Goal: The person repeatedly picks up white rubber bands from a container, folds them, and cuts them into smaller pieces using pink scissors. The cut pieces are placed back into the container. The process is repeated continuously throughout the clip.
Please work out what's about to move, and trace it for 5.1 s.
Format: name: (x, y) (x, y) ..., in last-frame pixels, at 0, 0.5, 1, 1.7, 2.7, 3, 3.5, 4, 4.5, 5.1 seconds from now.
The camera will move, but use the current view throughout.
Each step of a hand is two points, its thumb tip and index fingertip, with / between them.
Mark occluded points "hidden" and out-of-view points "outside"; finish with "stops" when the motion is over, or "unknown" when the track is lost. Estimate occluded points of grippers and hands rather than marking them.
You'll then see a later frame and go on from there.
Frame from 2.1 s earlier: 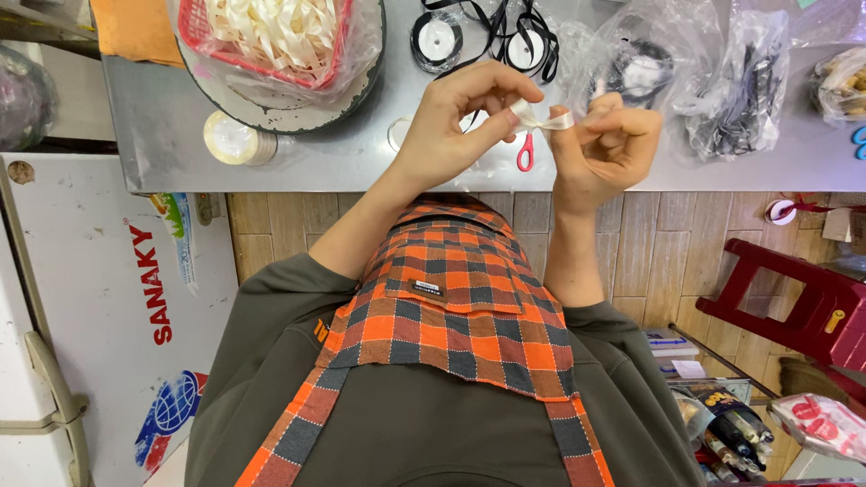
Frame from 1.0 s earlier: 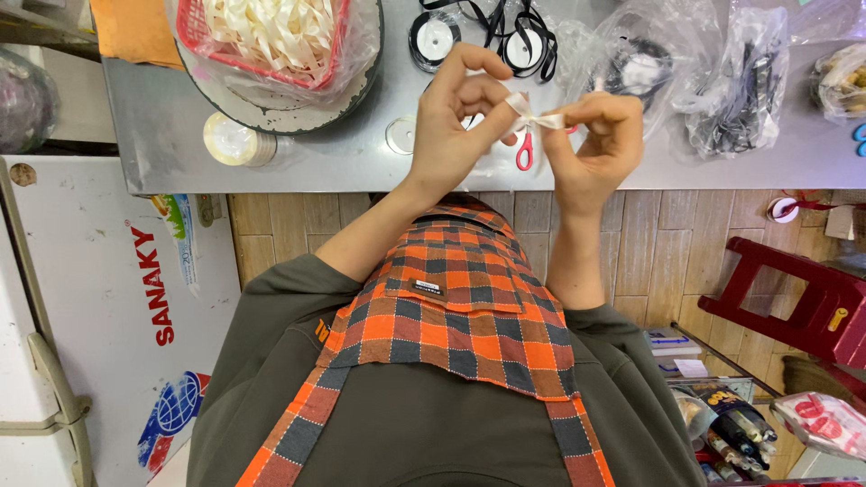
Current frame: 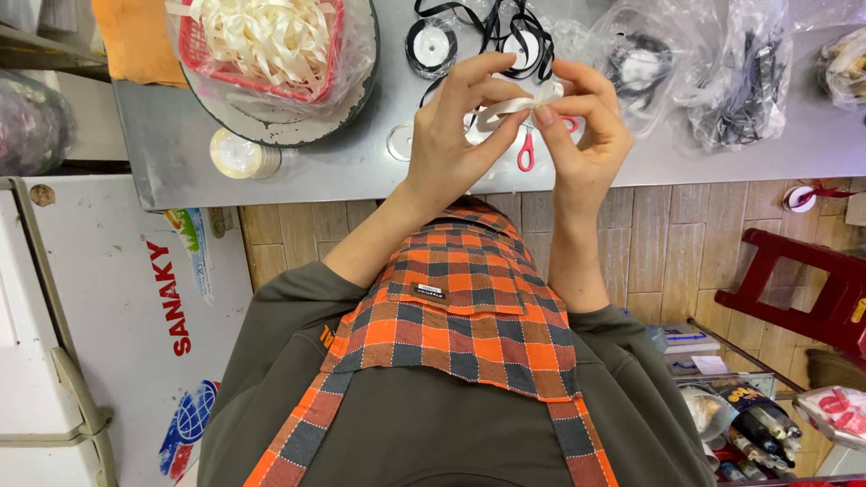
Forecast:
pink-handled scissors: (529, 142) (529, 142) (529, 142) (530, 129) (516, 156) (515, 157) (514, 160) (514, 162) (526, 121) (511, 131)
white ribbon bow: (534, 103) (536, 102) (539, 104) (488, 58) (498, 75) (496, 73) (501, 77) (506, 84) (288, 60) hidden
left hand: (526, 110)/(504, 54) (509, 118)/(507, 63) (515, 155)/(500, 111) (491, 107)/(502, 83) (490, 131)/(506, 91) (486, 132)/(501, 92) (491, 139)/(508, 96) (492, 148)/(511, 105) (301, 63)/(252, 34) (469, 86)/(431, 33)
right hand: (538, 109)/(543, 107) (539, 112)/(549, 110) (543, 110)/(556, 106) (527, 148)/(543, 124) (527, 204)/(516, 155) (522, 201)/(516, 161) (520, 203)/(517, 165) (523, 207)/(517, 166) (534, 149)/(545, 120) (475, 110)/(485, 93)

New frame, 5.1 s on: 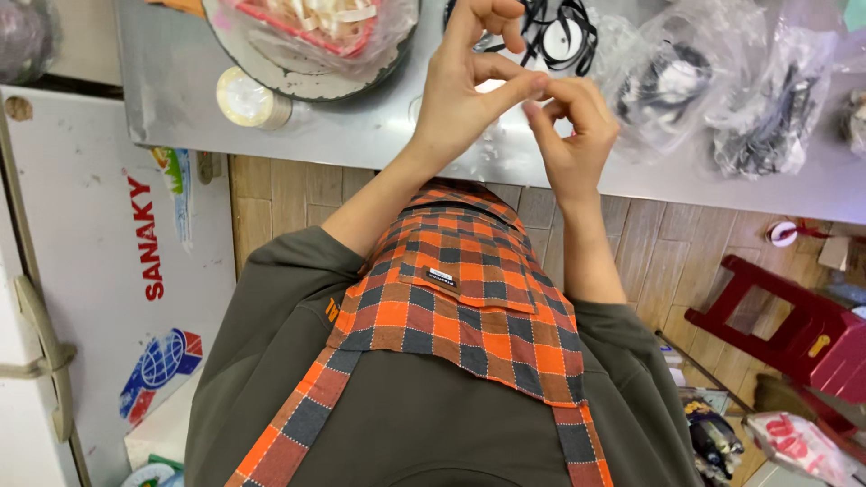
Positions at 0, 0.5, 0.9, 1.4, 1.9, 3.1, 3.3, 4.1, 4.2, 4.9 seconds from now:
pink-handled scissors: (575, 134) (588, 153) stops
white ribbon bow: (539, 99) (564, 125) (595, 139) (548, 159) (614, 146) (587, 131) (583, 136) (575, 135) (579, 132) (572, 138)
left hand: (535, 81)/(510, 18) (534, 89)/(545, 122) (562, 109)/(550, 132) (562, 142)/(539, 147) (550, 133)/(535, 139) (562, 136)/(581, 122) (570, 140)/(584, 129) (561, 145)/(587, 126) (563, 140)/(588, 125) (569, 128)/(556, 95)
right hand: (529, 106)/(543, 91) (589, 115)/(593, 114) (592, 130)/(601, 131) (563, 150)/(553, 141) (685, 154)/(658, 161) (607, 120)/(595, 119) (586, 122)/(578, 121) (604, 150)/(580, 130) (582, 139)/(574, 123) (572, 143)/(591, 131)

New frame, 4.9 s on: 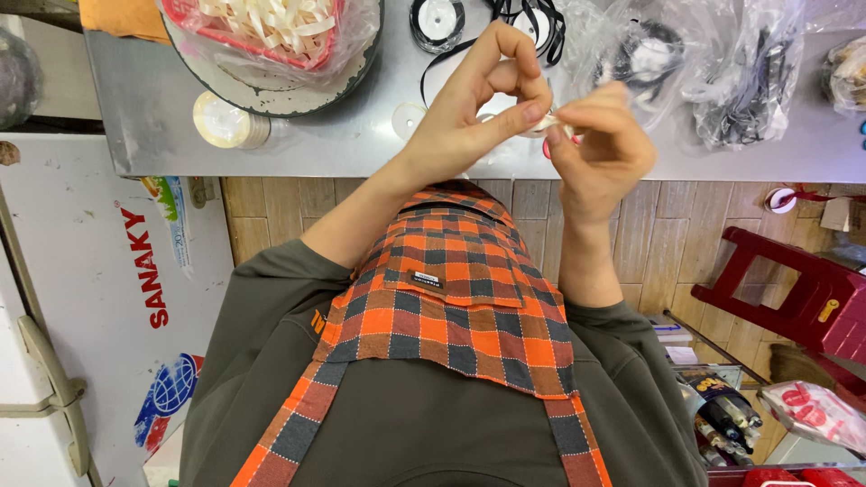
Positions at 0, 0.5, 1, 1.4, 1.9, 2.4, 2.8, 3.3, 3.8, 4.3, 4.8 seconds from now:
white ribbon bow: (545, 123) (552, 107) (549, 104) (536, 93) (558, 98) (546, 108) (562, 111) (565, 118) (550, 110) (554, 110) (546, 113)
left hand: (540, 113)/(523, 82) (539, 107)/(545, 94) (524, 87)/(519, 88) (551, 114)/(532, 48) (545, 132)/(535, 67) (536, 115)/(535, 73) (543, 137)/(542, 76) (534, 109)/(562, 71) (531, 101)/(541, 81) (540, 104)/(545, 93) (521, 97)/(516, 90)
right hand: (547, 128)/(565, 114) (550, 114)/(566, 110) (581, 112)/(591, 112) (595, 115)/(607, 113) (613, 141)/(628, 80) (545, 118)/(550, 109) (564, 117)/(571, 122) (560, 120)/(577, 122) (542, 123)/(565, 106) (564, 98)/(570, 90) (566, 104)/(579, 94)

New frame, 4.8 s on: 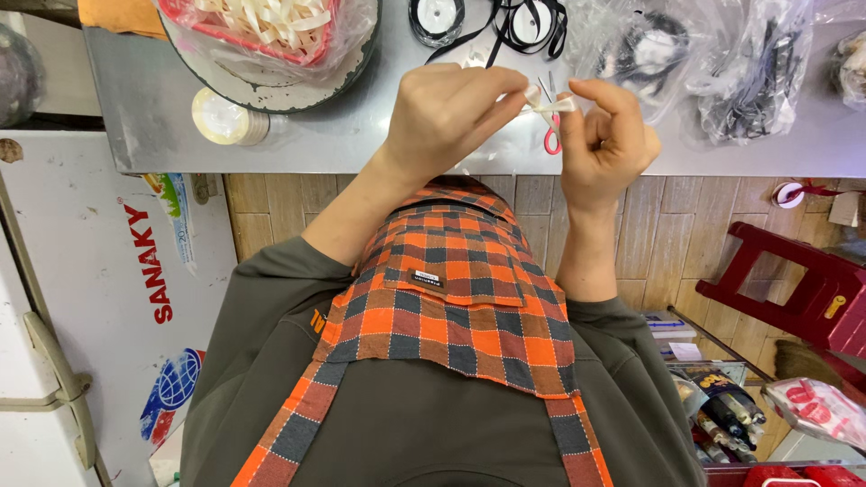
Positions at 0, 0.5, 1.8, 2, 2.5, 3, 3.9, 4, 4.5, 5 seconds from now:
white ribbon bow: (547, 107) (554, 98) (546, 106) (543, 103) (545, 103) (546, 94) (535, 103) (539, 100) (545, 93) (556, 81)
left hand: (521, 90)/(515, 83) (534, 119)/(533, 59) (526, 91)/(535, 67) (520, 91)/(510, 90) (522, 95)/(509, 87) (520, 89)/(507, 63) (520, 110)/(520, 43) (527, 112)/(525, 41) (526, 99)/(533, 56) (532, 120)/(522, 78)
right hand: (568, 97)/(581, 87) (585, 95)/(599, 86) (560, 89)/(579, 88) (556, 90)/(579, 94) (567, 91)/(584, 139) (565, 88)/(583, 126) (533, 120)/(547, 107) (539, 114)/(550, 105) (550, 101)/(561, 94) (585, 91)/(593, 66)

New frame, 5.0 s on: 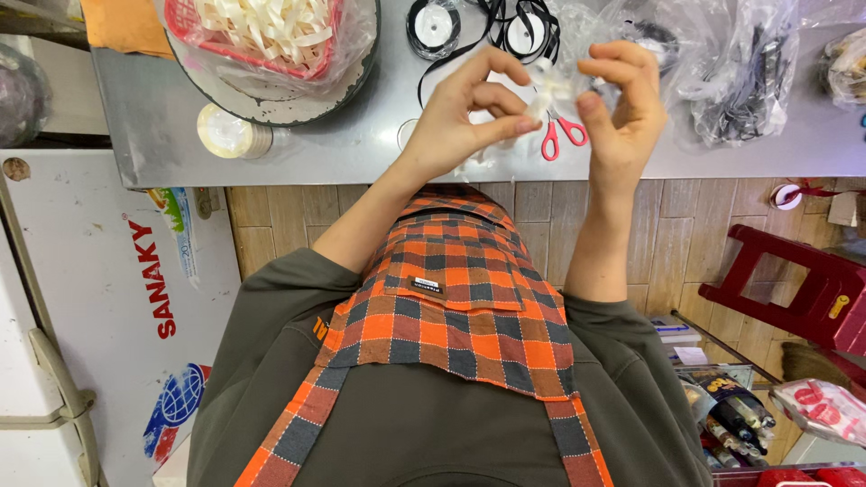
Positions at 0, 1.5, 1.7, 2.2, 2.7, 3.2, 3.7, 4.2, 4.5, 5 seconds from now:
pink-handled scissors: (556, 124) (531, 144) (531, 145) (522, 142) (526, 131) (502, 174) stops
white ribbon bow: (551, 89) (520, 40) (520, 40) (506, 37) (281, 38) hidden hidden hidden hidden hidden
white ribbon bow: hidden hidden hidden hidden hidden (463, 109) (547, 96) (508, 127) (568, 116) (553, 115)
left hand: (528, 128)/(517, 87) (501, 119)/(521, 68) (500, 119)/(519, 70) (484, 116)/(500, 62) (298, 61)/(254, 19) (464, 86)/(453, 19) (482, 97)/(480, 116) (511, 129)/(498, 129) (508, 121)/(502, 123) (485, 115)/(489, 127)
right hand: (579, 99)/(587, 74) (535, 184)/(530, 139) (533, 182)/(532, 141) (532, 177)/(531, 141) (540, 149)/(556, 124) (469, 134)/(475, 112) (538, 94)/(546, 85) (520, 141)/(515, 127) (643, 113)/(618, 123) (648, 123)/(625, 124)

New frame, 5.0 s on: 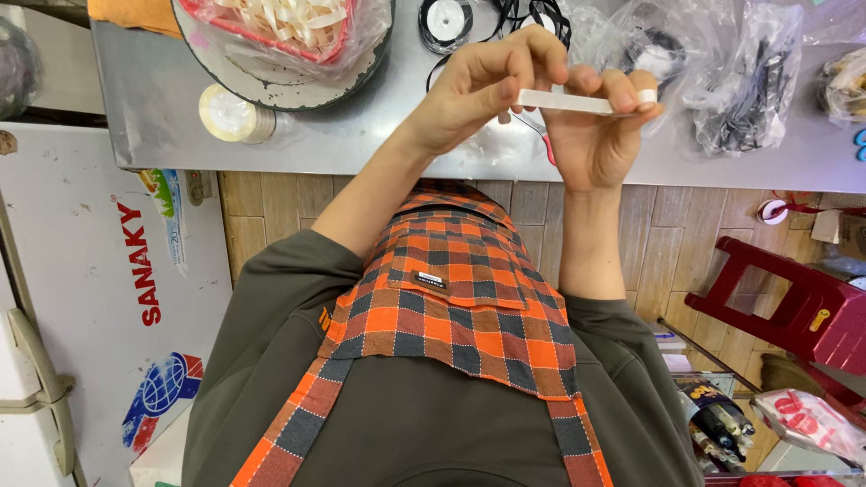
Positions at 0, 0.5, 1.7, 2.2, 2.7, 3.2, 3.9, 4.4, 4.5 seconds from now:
white ribbon bow: (574, 101) (553, 102) (549, 122) (557, 112) (542, 127) (570, 120) (539, 105) (561, 109) (559, 105)
left hand: (510, 96)/(509, 111) (519, 84)/(537, 86) (539, 136)/(550, 112) (542, 130)/(559, 111) (537, 111)/(523, 80) (561, 127)/(565, 105) (558, 125)/(541, 49) (545, 128)/(537, 59) (549, 127)/(545, 58)
right hand: (666, 115)/(643, 116) (611, 106)/(598, 103) (555, 123)/(544, 109) (553, 120)/(550, 109) (557, 135)/(558, 124) (568, 119)/(590, 123) (599, 119)/(615, 115) (562, 116)/(571, 103) (562, 109)/(566, 99)

